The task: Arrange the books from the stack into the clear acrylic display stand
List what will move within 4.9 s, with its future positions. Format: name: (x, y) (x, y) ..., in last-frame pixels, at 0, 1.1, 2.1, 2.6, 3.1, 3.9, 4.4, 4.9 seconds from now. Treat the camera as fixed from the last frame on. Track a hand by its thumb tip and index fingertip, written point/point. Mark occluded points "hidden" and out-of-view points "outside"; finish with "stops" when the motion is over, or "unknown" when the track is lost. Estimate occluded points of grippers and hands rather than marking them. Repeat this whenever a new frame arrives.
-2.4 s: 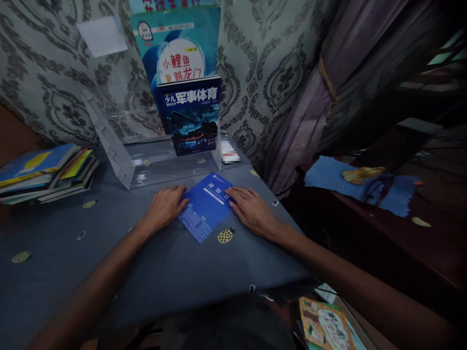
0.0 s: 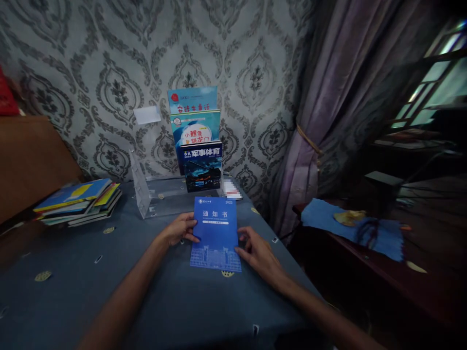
dark blue booklet with white title: (215, 234) (210, 209) (211, 212) (212, 210) (215, 187) (206, 161) (206, 165) (205, 167)
left hand: (203, 223)/(205, 219) (202, 219)/(200, 212) (197, 217)/(198, 214) (194, 210)/(196, 204) (197, 191)/(196, 182) (190, 164)/(191, 170) (187, 170)/(187, 169) (187, 174)/(187, 175)
right hand: (238, 248)/(235, 234) (231, 216)/(226, 215) (231, 217)/(228, 220) (227, 209)/(220, 203) (223, 184)/(218, 174) (221, 163)/(217, 165) (221, 167)/(219, 165) (220, 169)/(220, 166)

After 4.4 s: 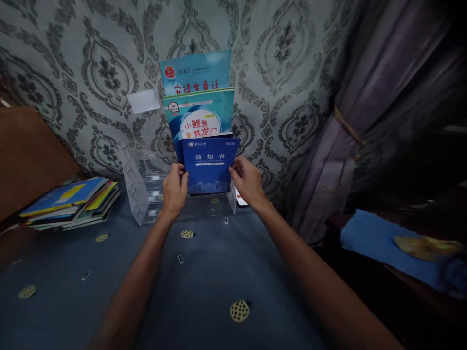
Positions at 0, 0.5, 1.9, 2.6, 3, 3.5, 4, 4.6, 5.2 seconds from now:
left hand: (185, 172)/(186, 170) (187, 176)/(187, 177) (186, 177)/(184, 171) (186, 176)/(180, 160) (186, 176)/(190, 159) (187, 177)/(190, 161) (186, 176)/(186, 156) (163, 188)/(160, 176) (134, 187)/(129, 178)
right hand: (230, 168)/(228, 165) (229, 170)/(229, 167) (230, 172)/(230, 168) (228, 171)/(230, 165) (219, 178)/(217, 173) (214, 183)/(209, 178) (192, 211)/(190, 210) (185, 231)/(187, 235) (185, 229)/(186, 235)

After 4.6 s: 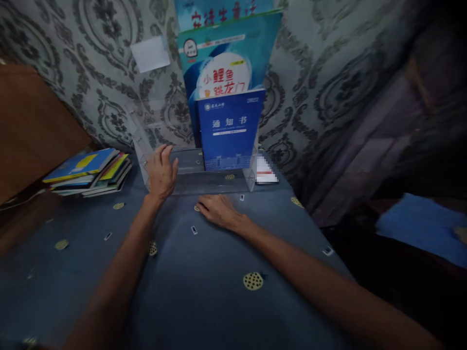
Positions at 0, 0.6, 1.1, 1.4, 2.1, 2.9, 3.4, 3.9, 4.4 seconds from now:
light blue book with yellow patch: (82, 163) (82, 163) (81, 164) (84, 163) (81, 178) (123, 226) (136, 234) (179, 252) (231, 272)
left hand: (177, 160)/(173, 147) (147, 159)/(141, 149) (99, 172)/(98, 168) (92, 171)/(88, 166) (94, 197)/(91, 185) (105, 217)/(102, 207) (116, 224)/(113, 212) (161, 231)/(159, 212) (228, 231)/(232, 220)
right hand: (199, 206)/(201, 209) (200, 204)/(200, 209) (200, 203)/(200, 209) (199, 203)/(200, 208) (202, 198)/(202, 203) (202, 198)/(202, 203) (202, 199)/(201, 203) (201, 200)/(199, 205) (215, 194)/(212, 200)

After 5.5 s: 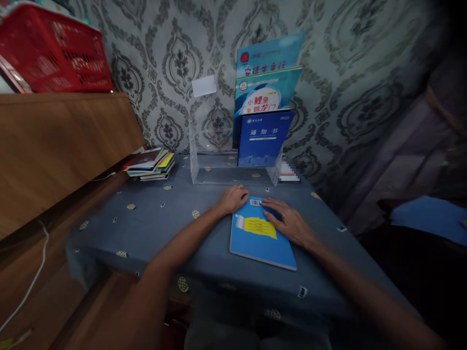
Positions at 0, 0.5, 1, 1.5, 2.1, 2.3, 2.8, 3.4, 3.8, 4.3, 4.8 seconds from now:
right hand: (264, 211)/(257, 205) (266, 211)/(259, 205) (266, 210)/(259, 204) (267, 208)/(263, 202) (261, 202)/(257, 197) (261, 200)/(257, 196) (264, 201)/(257, 195) (270, 199)/(265, 193) (293, 196)/(291, 192) (299, 203)/(297, 198) (299, 204)/(298, 198)

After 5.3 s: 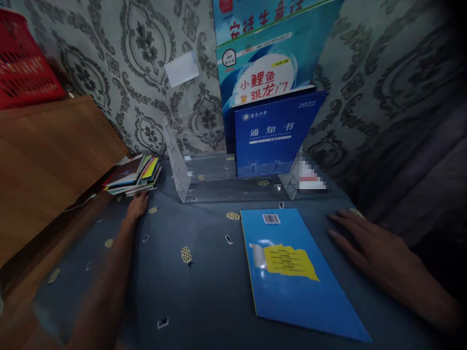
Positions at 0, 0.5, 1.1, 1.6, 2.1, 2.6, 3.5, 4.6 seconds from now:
left hand: (147, 196)/(148, 191) (149, 188)/(149, 185) (234, 225)/(239, 217) (250, 231)/(257, 224) (250, 230)/(256, 220) (281, 226)/(290, 218) (281, 235)/(310, 241) (316, 293)/(337, 287)
right hand: (330, 233)/(326, 218) (329, 234)/(324, 218) (310, 229)/(293, 217) (272, 233)/(254, 221) (299, 220)/(284, 210) (307, 214)/(290, 201) (307, 210)/(292, 199) (306, 230)/(288, 220)

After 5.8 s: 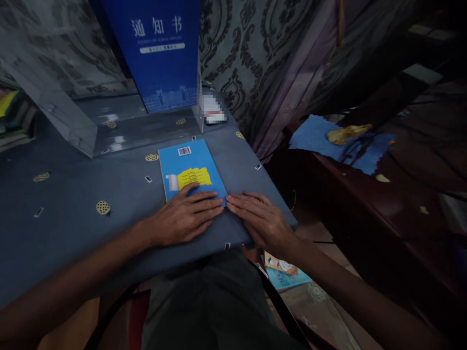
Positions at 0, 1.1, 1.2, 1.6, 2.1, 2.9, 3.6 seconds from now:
light blue book with yellow patch: (193, 179) (193, 179) (193, 179) (193, 179) (196, 184) (200, 211) (214, 244)
left hand: (210, 221)/(226, 210) (162, 238)/(179, 226) (162, 239)/(179, 225) (165, 234)/(182, 219) (174, 200)/(185, 176) (173, 264)/(188, 205) (193, 288)/(195, 247)
right hand: (242, 217)/(222, 206) (177, 221)/(159, 210) (170, 208)/(156, 196) (188, 161)/(182, 151) (189, 162)/(181, 151) (191, 185)/(180, 172) (194, 225)/(179, 206)

